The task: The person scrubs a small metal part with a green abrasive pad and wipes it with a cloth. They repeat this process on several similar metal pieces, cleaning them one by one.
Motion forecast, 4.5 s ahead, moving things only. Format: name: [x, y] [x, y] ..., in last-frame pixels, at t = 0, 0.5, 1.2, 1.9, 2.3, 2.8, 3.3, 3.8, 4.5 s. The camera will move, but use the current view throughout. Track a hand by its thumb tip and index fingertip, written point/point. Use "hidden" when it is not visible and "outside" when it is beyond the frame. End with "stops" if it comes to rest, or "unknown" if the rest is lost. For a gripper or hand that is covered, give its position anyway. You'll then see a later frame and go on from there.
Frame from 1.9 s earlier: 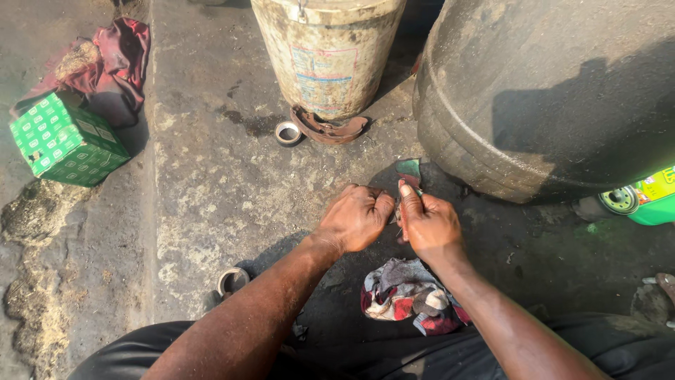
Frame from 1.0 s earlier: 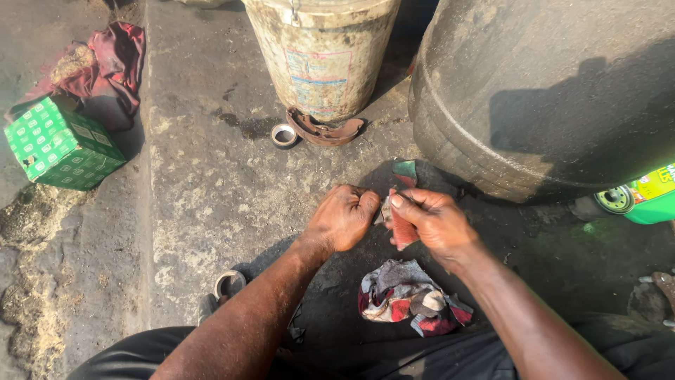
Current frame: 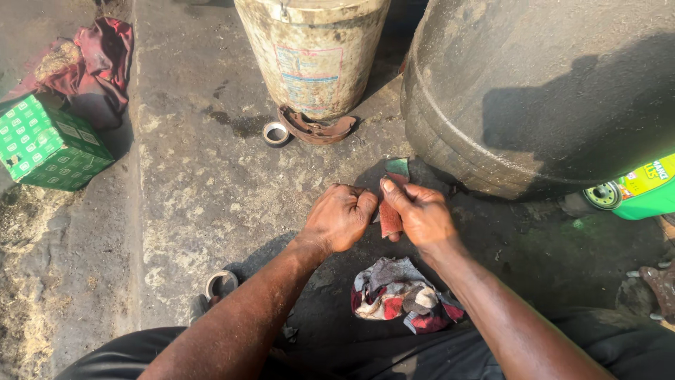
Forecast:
small metal part with a flat tab: [377, 213] [380, 208] [378, 204] [391, 224] [390, 214] [389, 202] [354, 171] [370, 181] [395, 196]
red and green abrasive pad: [390, 214] [403, 229] [387, 202] [389, 188] [389, 208] [391, 186] [389, 203] [388, 183] [409, 170]
left hand: [375, 192]/[367, 211] [371, 188]/[368, 206] [369, 182]/[363, 205] [384, 205]/[373, 224] [366, 179]/[361, 204] [374, 186]/[367, 205] [337, 152]/[341, 183] [373, 173]/[372, 199] [375, 177]/[374, 202]
right hand: [392, 188]/[386, 198] [385, 200]/[380, 206] [384, 188]/[392, 192] [386, 187]/[395, 196] [381, 206]/[388, 215] [389, 187]/[397, 195] [389, 208]/[396, 216] [402, 160]/[413, 173] [408, 155]/[420, 175]

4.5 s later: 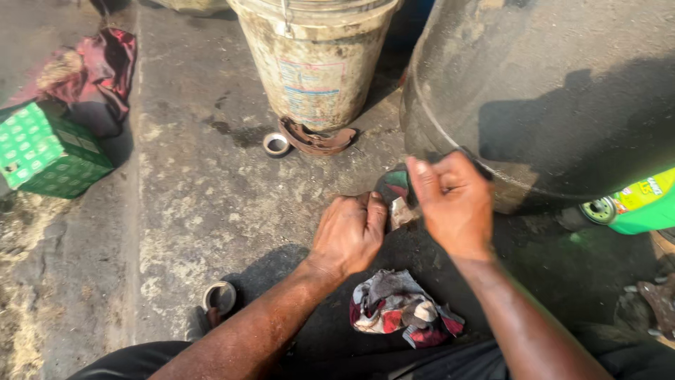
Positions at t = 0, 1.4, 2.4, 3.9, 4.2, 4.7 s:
small metal part with a flat tab: [398, 213] [395, 207] hidden [376, 207] [382, 216] [380, 213]
red and green abrasive pad: [412, 188] [422, 210] hidden [407, 249] stops
red, white and grey cloth: [403, 308] [403, 308] [415, 218] [366, 335] stops
flat silver metal blade: hidden hidden hidden [402, 259] [414, 252] [419, 230]
left hand: [379, 194]/[377, 218] [379, 192]/[374, 214] [391, 193]/[387, 217] [396, 222]/[374, 207] [394, 228]/[380, 211] [397, 221]/[381, 214]
right hand: [411, 173]/[423, 193] [418, 187]/[428, 204] [422, 230]/[430, 198] [405, 239]/[428, 232] [404, 250]/[412, 230] [424, 211]/[403, 203]

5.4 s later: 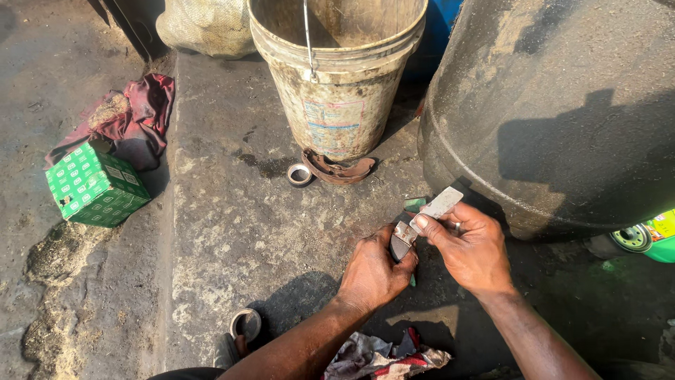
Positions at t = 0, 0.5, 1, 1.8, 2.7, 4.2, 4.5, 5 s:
small metal part with a flat tab: [402, 241] [402, 242] [400, 241] [402, 241] [400, 241] [403, 249] [402, 250] [408, 254]
flat silver metal blade: [437, 209] [423, 218] [430, 214] [427, 212] [423, 216] [410, 214] stops
left hand: [410, 254]/[400, 237] [409, 255]/[399, 240] [406, 248]/[399, 232] [409, 252]/[402, 230] [406, 250]/[400, 233] [407, 261]/[400, 244] [407, 267]/[403, 246] [415, 267]/[403, 251]
right hand: [422, 222]/[418, 212] [412, 228]/[409, 224] [417, 223]/[415, 222] [412, 224]/[410, 222] [413, 224]/[412, 222] [407, 224]/[410, 216] [406, 226]/[409, 221] [409, 229]/[404, 213]

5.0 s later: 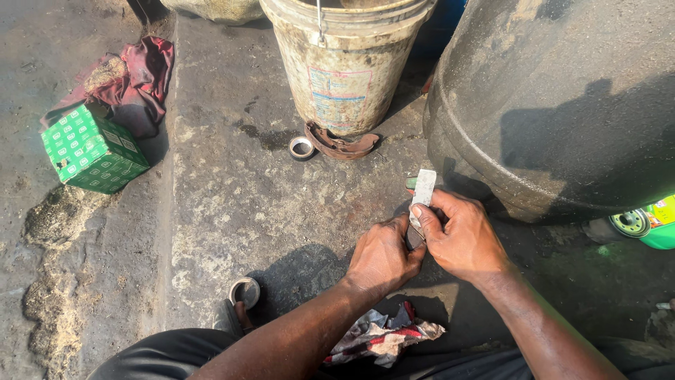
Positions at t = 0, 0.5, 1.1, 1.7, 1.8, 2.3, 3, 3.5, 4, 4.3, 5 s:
left hand: [421, 248]/[408, 232] [421, 245]/[415, 224] [419, 246]/[413, 217] [422, 246]/[410, 225] [421, 244]/[412, 219] [422, 241]/[413, 221] [422, 244]/[412, 214] [422, 242]/[413, 210] [415, 241]/[411, 214] [419, 242]/[412, 211] [417, 245]/[409, 226]
right hand: [417, 209]/[412, 193] [422, 212]/[418, 198] [420, 208]/[420, 198] [419, 214]/[413, 199] [415, 214]/[412, 203] [418, 211]/[419, 205] [425, 210]/[421, 195] [415, 212]/[413, 203] [423, 206]/[416, 190] [414, 210]/[413, 193] [416, 212]/[407, 199]

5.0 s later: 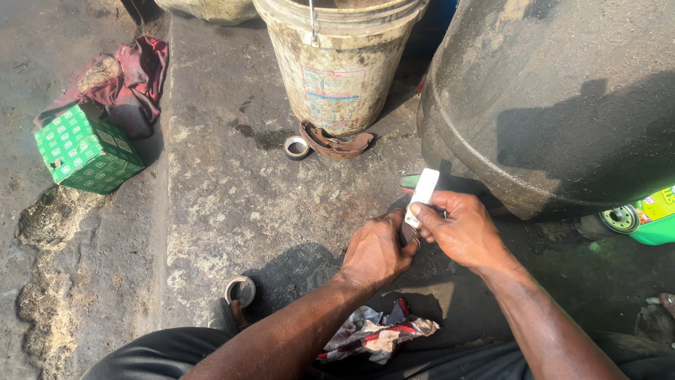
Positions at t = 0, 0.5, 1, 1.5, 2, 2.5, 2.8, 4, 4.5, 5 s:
small metal part with a flat tab: [408, 230] [406, 223] [405, 220] [407, 218] [412, 220] [407, 213] [404, 213] [410, 216] stops
flat silver metal blade: [422, 196] [419, 188] [421, 190] [427, 192] [439, 191] [432, 189] [430, 190] [440, 190] [439, 189] [431, 189]
left hand: [414, 243]/[406, 223] [411, 240]/[402, 219] [411, 235]/[407, 207] [415, 232]/[405, 207] [418, 234]/[410, 193] [413, 228]/[407, 189] [415, 226]/[405, 187] [413, 237]/[410, 186] [414, 235]/[413, 182] [419, 228]/[409, 185]
right hand: [413, 210]/[405, 196] [411, 202]/[420, 202] [416, 203]/[419, 204] [418, 204]/[417, 204] [426, 198]/[425, 206] [418, 201]/[418, 202] [416, 201]/[416, 198] [424, 198]/[421, 202] [422, 201]/[423, 214] [419, 205]/[415, 207]

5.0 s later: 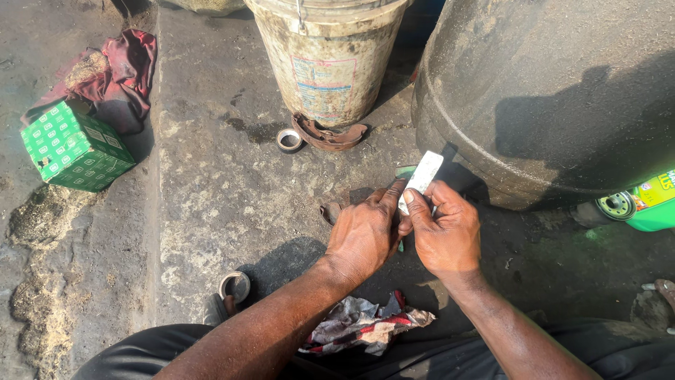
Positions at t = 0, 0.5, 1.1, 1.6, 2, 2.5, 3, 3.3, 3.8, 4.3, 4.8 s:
small metal part with a flat tab: [402, 214] [402, 210] [402, 209] [397, 213] [398, 214] [401, 207] [399, 199] [384, 205] [384, 201] [389, 209] [387, 221]
flat silver metal blade: [421, 182] [429, 181] [428, 181] [418, 179] [419, 179] [428, 181] [451, 174] [457, 193] [409, 205] [400, 205] [397, 217]
left hand: [410, 221]/[399, 179] [409, 223]/[402, 178] [410, 223]/[400, 178] [406, 222]/[399, 181] [397, 231]/[398, 176] [409, 224]/[400, 176] [413, 217]/[404, 201] [396, 227]/[390, 208] [393, 221]/[388, 203] [392, 226]/[388, 207] [392, 244]/[397, 213]
right hand: [409, 198]/[405, 200] [413, 193]/[414, 205] [411, 194]/[412, 201] [405, 195]/[403, 204] [406, 193]/[407, 203] [412, 195]/[412, 202] [437, 185]/[431, 181] [464, 199]/[445, 173] [416, 212]/[409, 193] [408, 210]/[398, 192] [406, 211]/[397, 197]

